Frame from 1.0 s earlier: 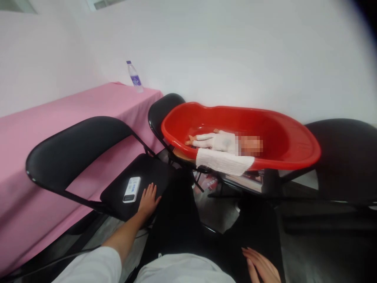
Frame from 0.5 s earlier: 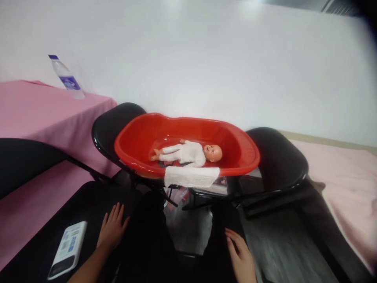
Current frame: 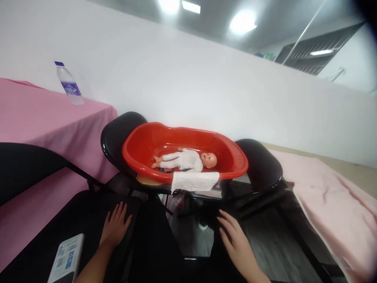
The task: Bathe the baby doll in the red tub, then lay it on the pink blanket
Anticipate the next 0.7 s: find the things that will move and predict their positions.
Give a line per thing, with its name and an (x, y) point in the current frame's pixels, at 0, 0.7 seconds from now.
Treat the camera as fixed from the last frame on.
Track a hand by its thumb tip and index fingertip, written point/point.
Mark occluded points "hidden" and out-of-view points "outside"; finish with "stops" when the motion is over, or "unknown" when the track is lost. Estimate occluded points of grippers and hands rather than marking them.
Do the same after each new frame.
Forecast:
right hand: (224, 229)/(219, 217) (235, 252)/(235, 232)

